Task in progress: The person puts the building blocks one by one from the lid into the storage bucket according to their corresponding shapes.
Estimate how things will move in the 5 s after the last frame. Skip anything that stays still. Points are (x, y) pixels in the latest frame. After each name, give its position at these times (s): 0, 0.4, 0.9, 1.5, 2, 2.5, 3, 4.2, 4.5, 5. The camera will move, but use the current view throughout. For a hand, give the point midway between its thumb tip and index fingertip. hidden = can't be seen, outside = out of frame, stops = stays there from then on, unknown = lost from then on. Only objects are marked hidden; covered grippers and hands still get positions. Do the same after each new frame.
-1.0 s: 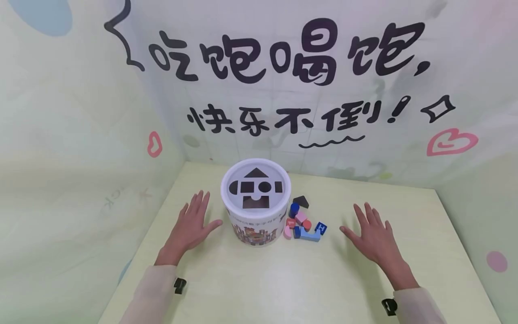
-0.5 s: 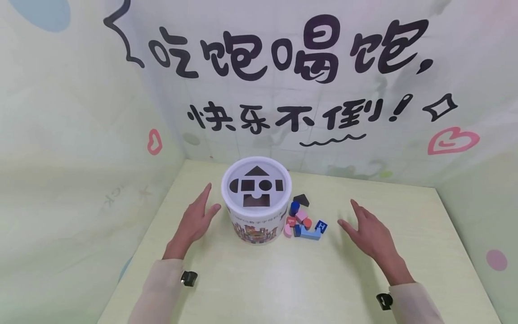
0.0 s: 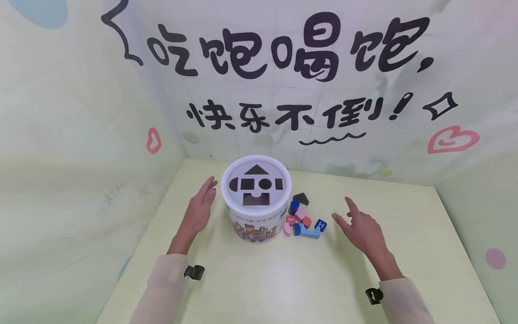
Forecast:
light blue arch block: (310, 231) (310, 231) (310, 231) (310, 231) (310, 230) (310, 230) (311, 230) (312, 210) (313, 205) (310, 200)
left hand: (206, 183) (208, 176) (218, 176) stops
right hand: (333, 206) (330, 208) (323, 216) (313, 226) (309, 229) (307, 229) (309, 228) (311, 209) (313, 204) (311, 199)

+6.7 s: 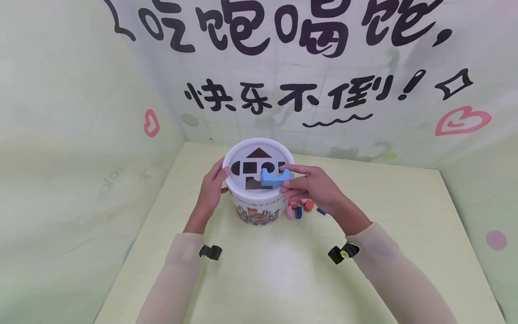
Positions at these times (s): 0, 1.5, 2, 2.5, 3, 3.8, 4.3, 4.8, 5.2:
light blue arch block: (276, 177) (258, 180) (257, 181) hidden hidden hidden hidden hidden hidden
right hand: (275, 176) (257, 177) (256, 177) (257, 178) (264, 175) (287, 172) (294, 177) (295, 187) (293, 197)

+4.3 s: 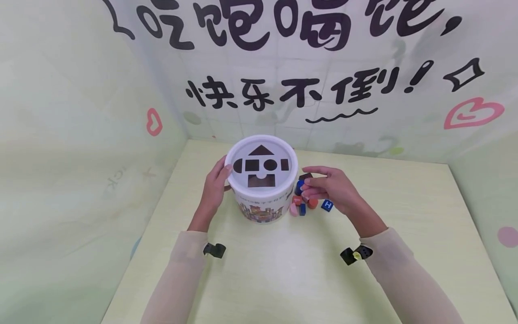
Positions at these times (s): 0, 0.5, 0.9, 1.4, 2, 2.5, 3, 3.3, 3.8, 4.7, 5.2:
dark blue flat square block: (303, 210) (303, 210) (303, 210) (303, 210) (303, 210) (302, 209) (302, 209) (302, 209) (303, 206) (304, 191) (307, 182)
right hand: (297, 175) (298, 184) (297, 195) (297, 202) (295, 206) (295, 206) (294, 208) (294, 208) (295, 205) (297, 190) (300, 182)

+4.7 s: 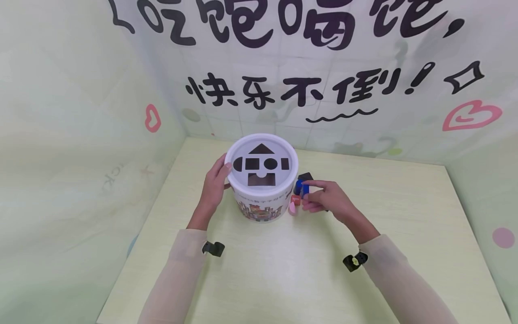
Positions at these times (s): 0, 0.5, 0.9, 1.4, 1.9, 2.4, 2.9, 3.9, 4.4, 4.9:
dark blue flat square block: (305, 191) (309, 182) (311, 175) (311, 167) (302, 162) (293, 159) (286, 159) hidden hidden hidden
right hand: (297, 190) (300, 181) (301, 174) (301, 167) (294, 161) (286, 157) (277, 157) (280, 158) (290, 157) (297, 161)

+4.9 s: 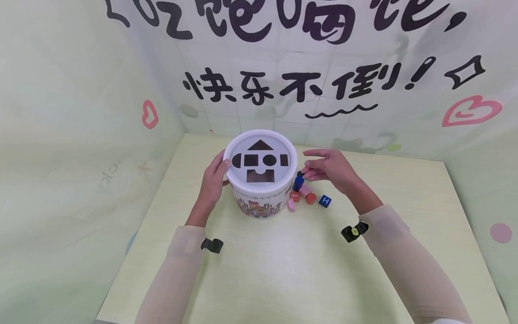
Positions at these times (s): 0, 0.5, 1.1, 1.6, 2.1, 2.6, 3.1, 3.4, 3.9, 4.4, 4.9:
dark blue cylinder block: (298, 183) (298, 183) (298, 183) (298, 183) (298, 183) (301, 180) (303, 171) (303, 166) (304, 157) (306, 149) (293, 149)
right hand: (296, 158) (298, 165) (294, 172) (292, 178) (290, 181) (293, 178) (296, 170) (293, 165) (295, 155) (295, 147) (283, 147)

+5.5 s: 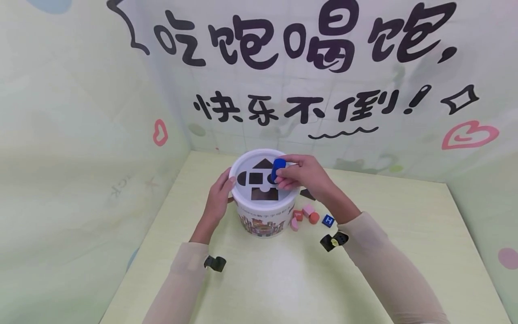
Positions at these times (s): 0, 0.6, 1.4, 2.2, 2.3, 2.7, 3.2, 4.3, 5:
dark blue cylinder block: (278, 169) (275, 171) (267, 195) stops
orange cylinder block: (313, 218) (313, 218) (313, 218) (313, 218) (313, 218) (313, 218) (313, 218) (314, 217) (319, 202)
right hand: (269, 167) (267, 168) (279, 167) (300, 174) (302, 177) (305, 192) (307, 207) (305, 217) (310, 202)

